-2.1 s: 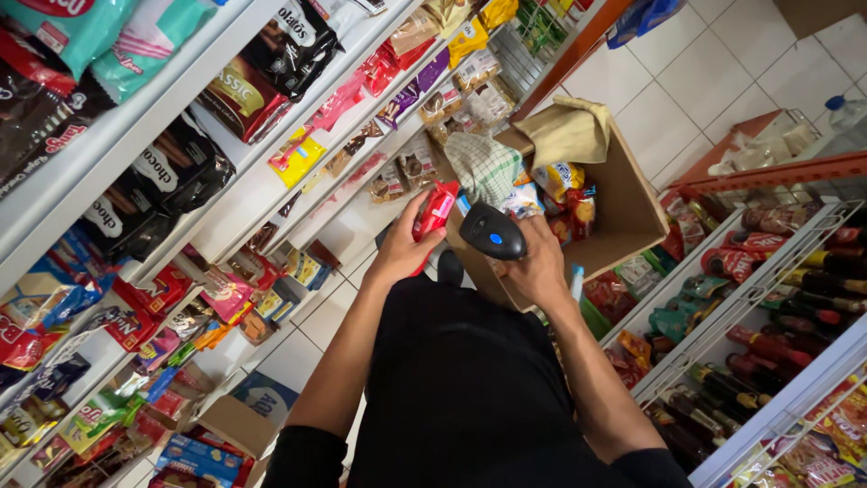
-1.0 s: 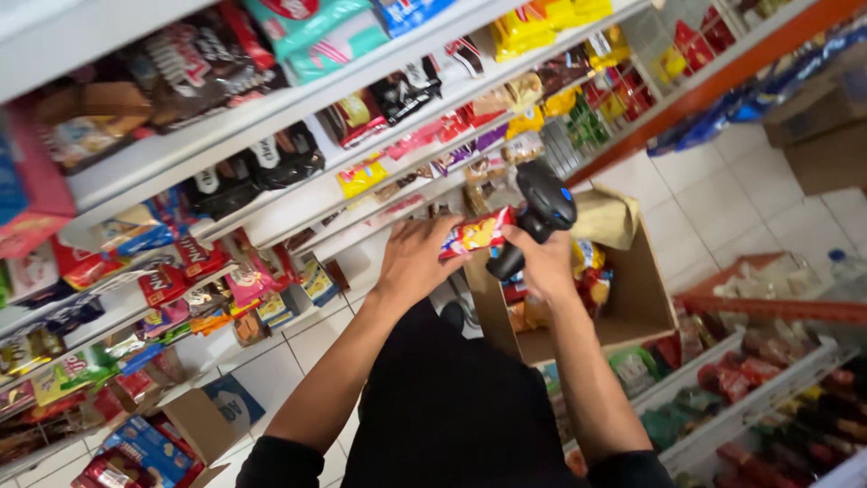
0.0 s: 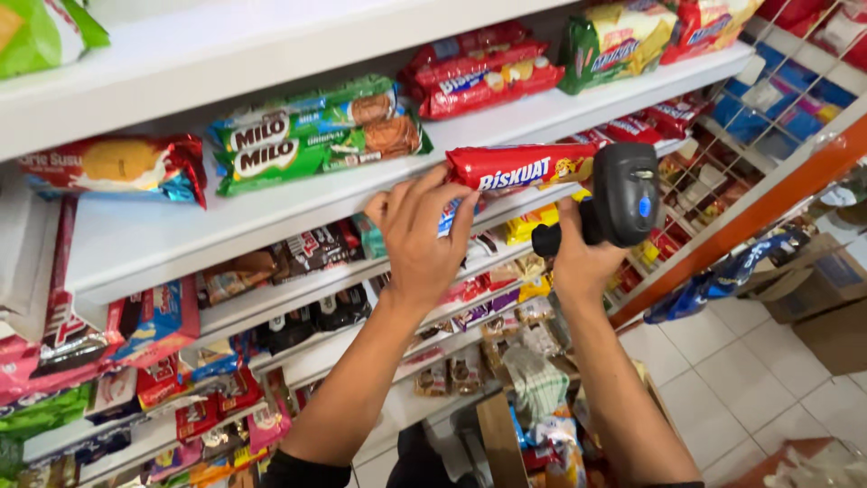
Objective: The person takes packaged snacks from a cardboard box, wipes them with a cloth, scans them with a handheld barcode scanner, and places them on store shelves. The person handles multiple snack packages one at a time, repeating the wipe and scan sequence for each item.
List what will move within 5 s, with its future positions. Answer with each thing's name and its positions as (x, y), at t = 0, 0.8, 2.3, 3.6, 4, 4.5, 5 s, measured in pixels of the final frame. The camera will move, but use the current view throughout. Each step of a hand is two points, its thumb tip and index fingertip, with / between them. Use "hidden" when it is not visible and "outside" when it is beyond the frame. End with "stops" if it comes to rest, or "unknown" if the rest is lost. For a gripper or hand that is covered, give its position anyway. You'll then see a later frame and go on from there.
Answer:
black handheld barcode scanner: (622, 194) (551, 132) (582, 448) (590, 466) (653, 409) (566, 387) (587, 417)
red Biskuat biscuit pack: (522, 169) (492, 97) hidden hidden hidden hidden hidden
red Biskuat biscuit pack: hidden hidden (559, 452) (555, 452) (543, 418) (506, 407) (533, 415)
green and white checked cloth: (536, 381) (536, 381) (536, 381) (536, 381) (536, 381) (542, 375) (562, 392)
left hand: (475, 198)/(461, 190) (476, 169)/(464, 136) (540, 458)/(539, 430) (554, 466)/(563, 425) (549, 424)/(549, 427) (499, 402)/(511, 403) (531, 417)/(536, 407)
right hand: (567, 201)/(606, 183) (527, 152)/(569, 107) (565, 451)/(568, 454) outside/(593, 471) (623, 413)/(632, 401) (567, 408)/(575, 386) (564, 423)/(584, 404)

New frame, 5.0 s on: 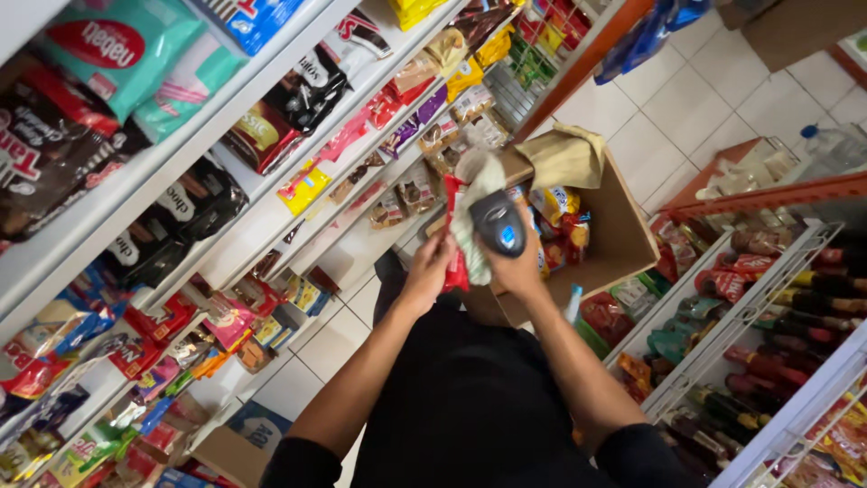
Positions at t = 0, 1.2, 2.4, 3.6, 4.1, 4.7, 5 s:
black handheld barcode scanner: (499, 224) (490, 222) (472, 240) (499, 146) outside outside outside
red Biskuat biscuit pack: (452, 233) (437, 256) (412, 248) (402, 190) (358, 0) outside outside
green and white checked cloth: (473, 203) (459, 224) (465, 182) stops
left hand: (449, 238)/(455, 223) (423, 242)/(438, 247) (424, 260)/(411, 231) (400, 228)/(373, 179) (268, 98)/(215, 34) outside outside
right hand: (476, 239)/(495, 211) (472, 240)/(485, 212) (470, 267)/(476, 242) (462, 173)/(483, 133) outside outside outside

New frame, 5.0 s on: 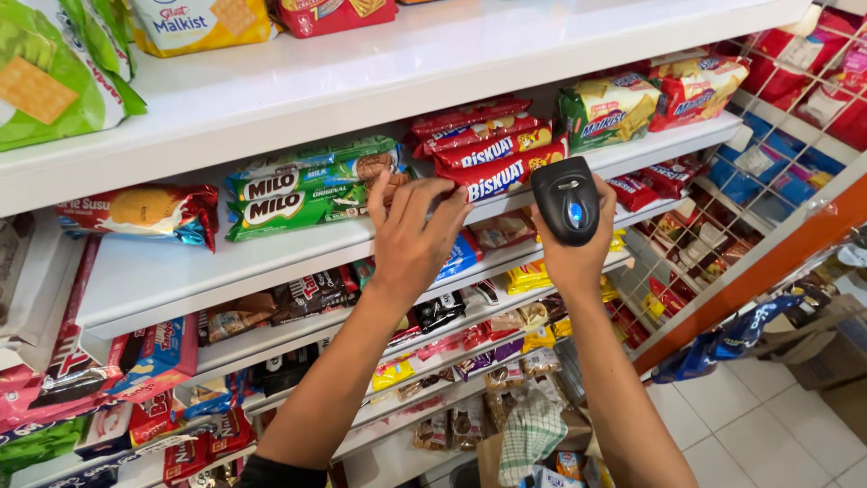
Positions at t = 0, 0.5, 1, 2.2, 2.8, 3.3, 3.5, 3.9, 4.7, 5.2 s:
black handheld barcode scanner: (565, 201) (549, 204) (652, 350) outside outside outside outside outside (661, 455) (670, 454)
red and blue Marie Susu biscuit pack: outside outside outside outside outside outside outside (590, 470) (568, 438) (570, 447)
left hand: (467, 204)/(461, 195) (472, 206)/(463, 198) (588, 350)/(592, 342) outside outside outside (645, 484)/(641, 487) (618, 462)/(615, 444) (590, 414)/(591, 414) (594, 422)/(595, 423)
right hand: (535, 207)/(576, 181) (526, 216)/(555, 176) (614, 346)/(617, 327) outside outside outside outside outside (637, 456)/(645, 461) (650, 457)/(662, 455)

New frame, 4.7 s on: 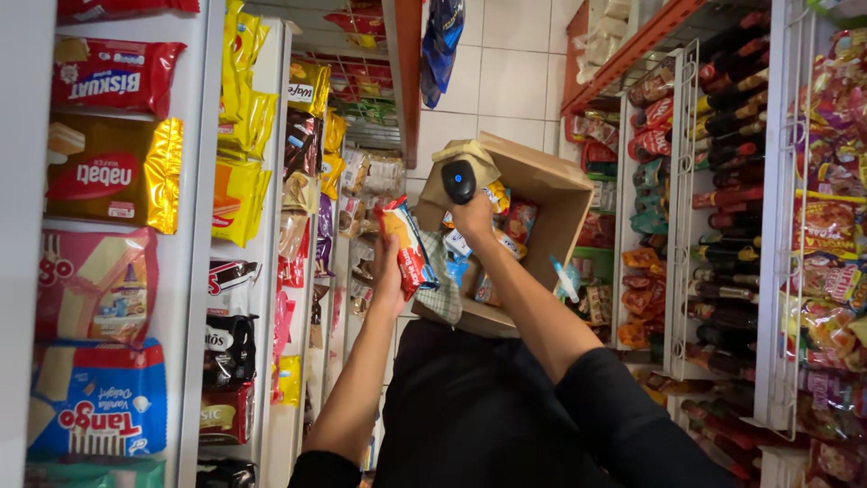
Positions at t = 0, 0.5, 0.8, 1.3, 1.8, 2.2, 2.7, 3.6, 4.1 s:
black handheld barcode scanner: (459, 180) (462, 172) (490, 204) (480, 254) (518, 245) (557, 222) (564, 253) (519, 277) (468, 370)
pale yellow cloth: (454, 160) (457, 159) (455, 197) (507, 226) (490, 271) (522, 263) (532, 245) (479, 267) (429, 351)
red and blue Marie Susu biscuit pack: (406, 245) (414, 247) (408, 242) (469, 218) (487, 234) (505, 236) (506, 223) (474, 306) (394, 320)
left hand: (391, 237)/(394, 225) (399, 237)/(403, 227) (396, 229)/(395, 216) (457, 233)/(461, 219) (487, 260)/(492, 227) (496, 237)/(488, 205) (504, 234)/(494, 221) (459, 296)/(463, 269) (382, 333)/(406, 311)
right hand: (449, 202)/(456, 197) (455, 192)/(460, 179) (469, 227)/(477, 206) (465, 281)/(474, 247) (497, 256)/(524, 230) (530, 233)/(550, 220) (544, 263)/(563, 232) (502, 293)/(504, 267) (459, 386)/(448, 361)

